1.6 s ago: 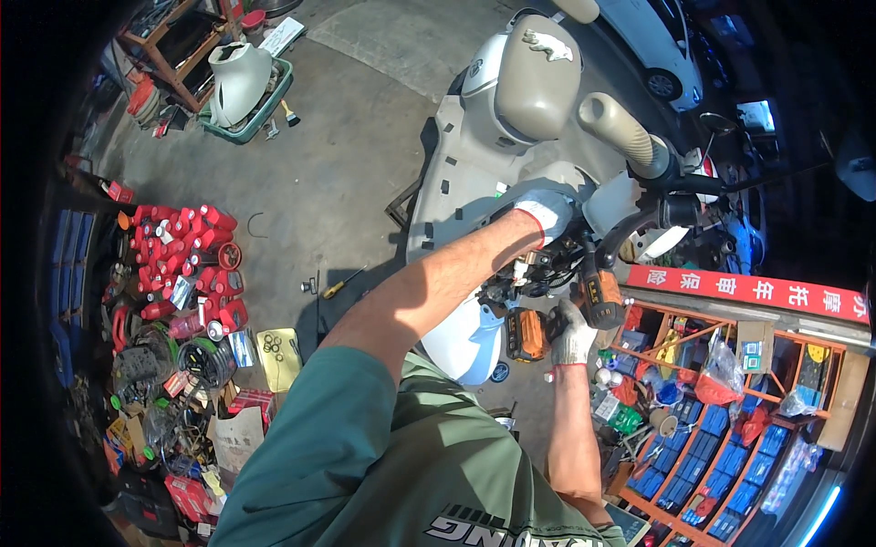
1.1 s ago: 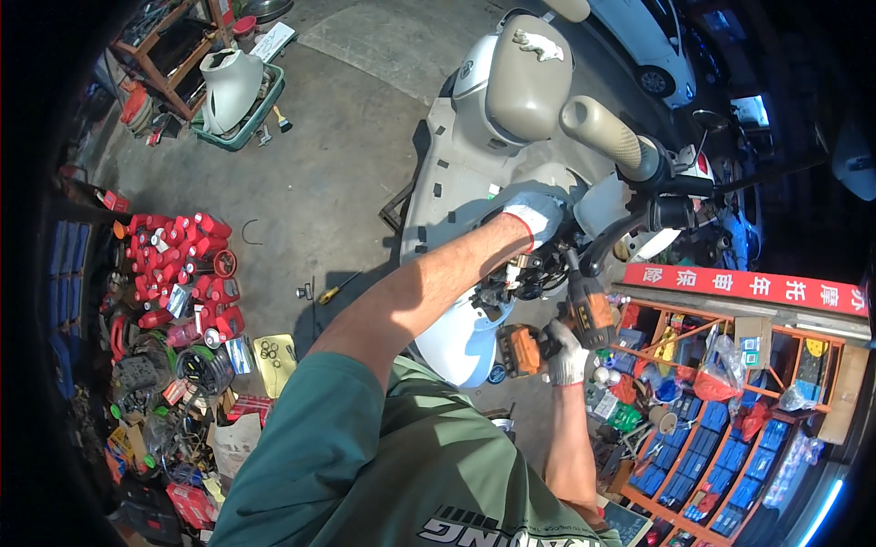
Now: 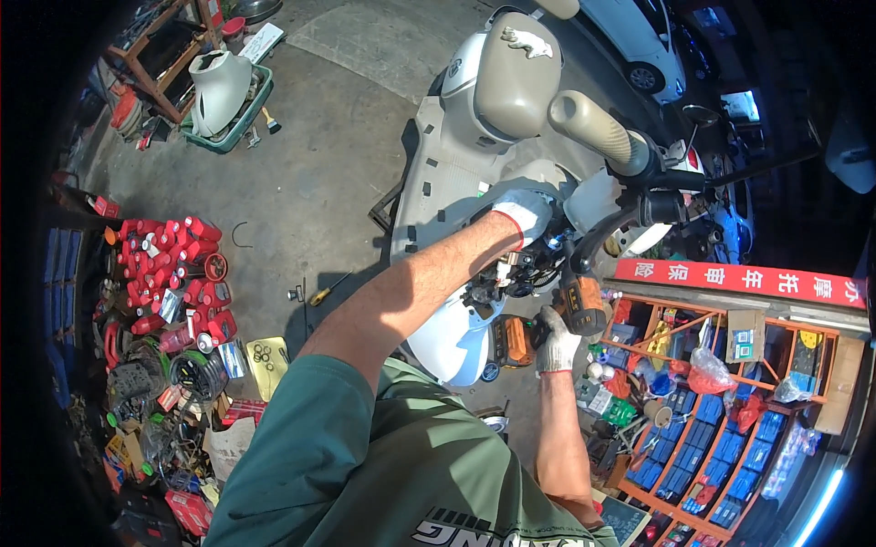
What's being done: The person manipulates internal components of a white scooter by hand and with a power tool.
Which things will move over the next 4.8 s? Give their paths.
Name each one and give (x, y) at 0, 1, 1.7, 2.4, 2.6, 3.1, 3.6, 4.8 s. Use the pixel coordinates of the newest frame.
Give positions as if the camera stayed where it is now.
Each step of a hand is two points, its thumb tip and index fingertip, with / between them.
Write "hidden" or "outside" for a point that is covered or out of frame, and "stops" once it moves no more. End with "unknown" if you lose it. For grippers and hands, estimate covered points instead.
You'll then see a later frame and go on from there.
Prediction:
orange and black cordless impact wrench: (565, 312) (572, 298) (571, 301) (568, 299) (567, 299) (567, 291) (565, 290) (554, 288)
left hand: (542, 223)/(535, 219) (550, 210)/(546, 209) (542, 214)/(539, 215) (538, 214)/(536, 213) (538, 215)/(537, 215) (542, 217)/(545, 210) (552, 210)/(555, 203) (528, 215)/(525, 207)
right hand: (545, 311)/(556, 298) (550, 298)/(564, 286) (547, 301)/(565, 287) (544, 300)/(559, 288) (544, 300)/(559, 289) (540, 298)/(557, 286) (541, 299)/(558, 282) (530, 294)/(543, 289)

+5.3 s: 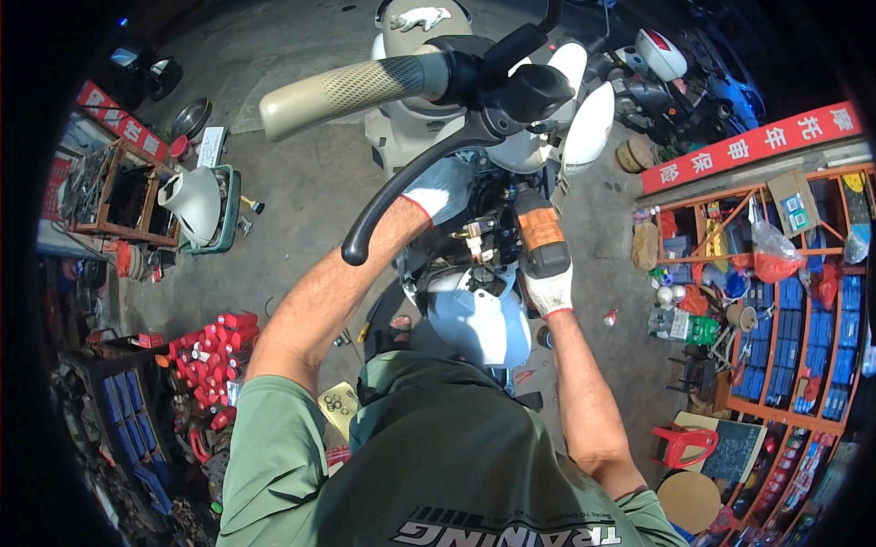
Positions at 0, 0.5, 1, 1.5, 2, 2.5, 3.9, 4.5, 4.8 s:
orange and black cordless impact wrench: (541, 239) (541, 239) (540, 240) (541, 239) (544, 240) (546, 242) (558, 303) (572, 384) (529, 386)
left hand: (468, 182)/(465, 176) (471, 182)/(467, 176) (470, 182)/(463, 180) (470, 184)/(462, 182) (472, 184)/(462, 184) (474, 179)/(465, 178) (462, 188)/(463, 183) (451, 203)/(451, 196) (485, 319)/(490, 320)
right hand: (519, 258)/(532, 246) (515, 257)/(527, 243) (517, 257)/(527, 245) (521, 258)/(530, 247) (519, 258)/(529, 235) (524, 260)/(533, 244) (537, 321)/(546, 291) (555, 391)/(570, 375) (524, 397)/(536, 374)

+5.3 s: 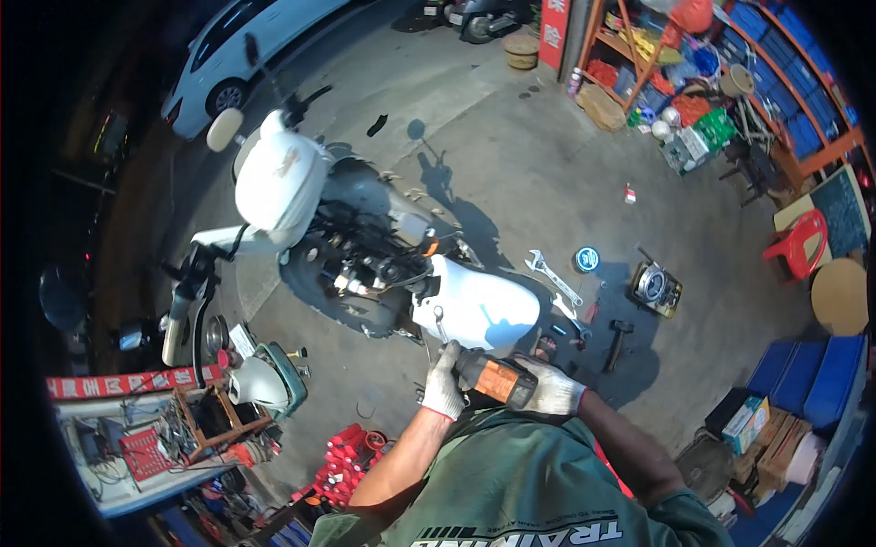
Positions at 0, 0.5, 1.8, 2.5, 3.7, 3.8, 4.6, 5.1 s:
orange and black cordless impact wrench: (497, 380) (558, 358) hidden (610, 338) stops
slim metal socket wrench: (442, 332) hidden (510, 376) (545, 357) hidden hidden hidden hidden
white scooter handlebar with headlight: (267, 198) (267, 198) (267, 198) (267, 198) (234, 239) (236, 239) (249, 239) (253, 237)
left hand: (450, 344)/(465, 343) (572, 332)/(567, 333) (513, 385)/(505, 386) (377, 348)/(358, 317) (218, 289)/(186, 289) (220, 286)/(187, 288) (213, 308)/(182, 306) (212, 312)/(182, 311)
right hand: (514, 394)/(502, 362) (572, 374)/(585, 345) (598, 357)/(603, 357) (539, 312)/(537, 316) (525, 361)/(525, 357) (525, 362)/(517, 358) (513, 315)/(509, 310) (342, 262)/(338, 241)

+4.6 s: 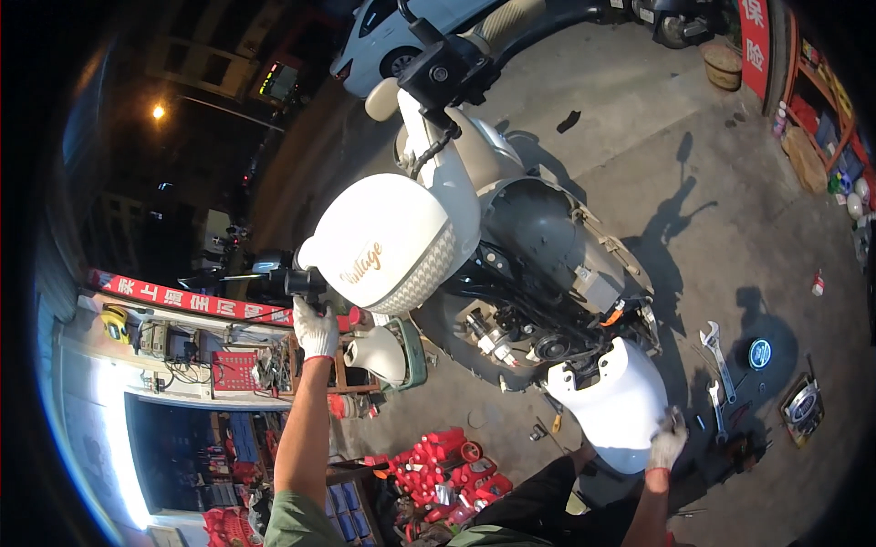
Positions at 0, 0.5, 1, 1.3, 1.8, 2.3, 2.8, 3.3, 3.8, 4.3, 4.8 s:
white scooter handlebar with headlight: (391, 235) (397, 235) (362, 224) (367, 217) (386, 215) (407, 221) (396, 237) (410, 236) (406, 236) (425, 216) (425, 216)
left hand: (329, 306)/(293, 294) (327, 310)/(291, 299) (321, 310)/(291, 301) (310, 324)/(277, 311) (297, 347)/(275, 327) (290, 389)/(269, 351) (282, 397)/(269, 351) (289, 389)/(286, 357) (284, 392)/(276, 362) (329, 392)/(356, 371) (508, 456)/(527, 455)
right hand: (668, 417)/(666, 409) (492, 323)/(495, 292) (482, 339)/(478, 300) (483, 340)/(480, 300) (490, 338)/(489, 300) (512, 299)/(516, 287) (526, 279)/(530, 275) (529, 274)/(536, 289) (534, 272)/(544, 273) (539, 295)/(543, 288) (532, 389)/(501, 388)

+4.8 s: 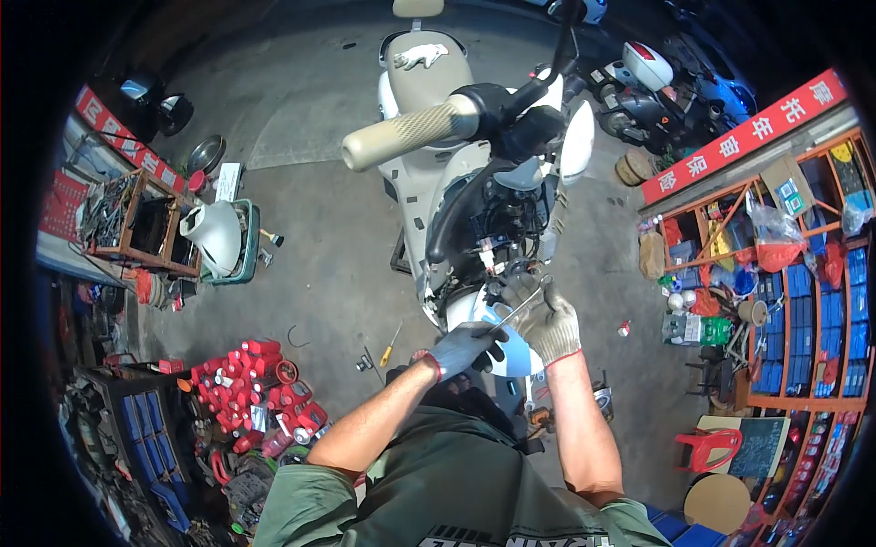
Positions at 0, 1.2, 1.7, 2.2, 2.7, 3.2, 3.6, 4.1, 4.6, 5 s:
slim metal socket wrench: (519, 309) (497, 272) (477, 275) (474, 254) hidden hidden hidden hidden (488, 200) hidden
left hand: (491, 341)/(505, 341) (425, 239)/(427, 242) (468, 193)/(481, 153) (468, 186)/(493, 165) (467, 188)/(494, 164) (473, 202)/(506, 176) (467, 195)/(499, 166) (469, 183)/(495, 167) (466, 189)/(498, 157) (461, 184)/(493, 160)
right hand: (556, 281)/(528, 277) (486, 285)/(483, 285) (466, 287)/(460, 287) (468, 255)/(462, 257) (477, 218)/(470, 223) (482, 224)/(486, 220) (477, 213)/(483, 208) (476, 212)/(482, 207) (490, 198)/(484, 192) (482, 195)/(483, 185)

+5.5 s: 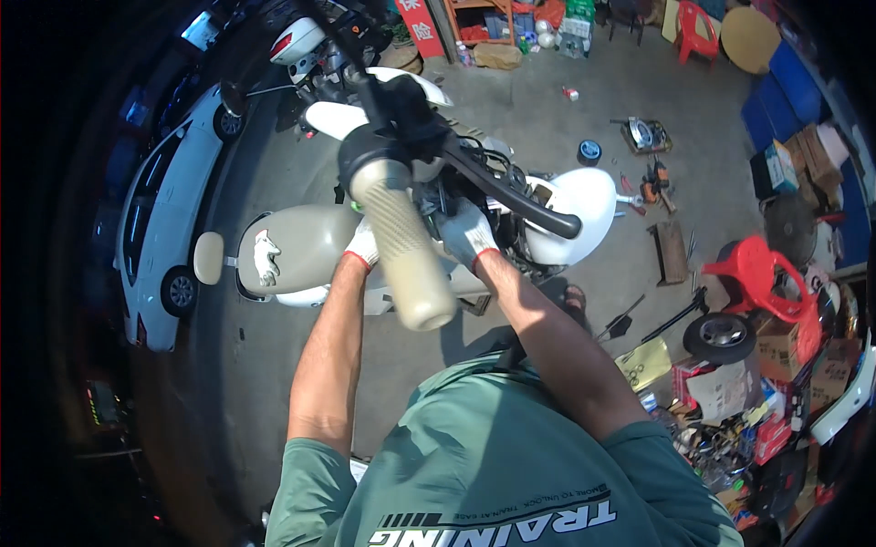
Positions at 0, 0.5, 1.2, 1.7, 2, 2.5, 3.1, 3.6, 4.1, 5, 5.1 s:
left hand: (407, 214)/(398, 195) (416, 155)/(410, 141) (435, 166)/(425, 151) (426, 174)/(426, 165) (427, 178)/(428, 175) (421, 175)/(419, 170) (419, 174)/(418, 169) (421, 176)/(409, 163) (399, 198)/(394, 185) (422, 277)/(410, 276) (437, 284)/(427, 282)
right hand: (432, 209)/(446, 203) (452, 212)/(462, 202) (459, 228)/(469, 219) (451, 204)/(462, 183) (466, 189)/(468, 165) (492, 193)/(498, 179) (473, 210)/(470, 208) (497, 246)/(501, 240) (643, 306)/(640, 311) (650, 265)/(652, 267) (652, 264)/(654, 267)

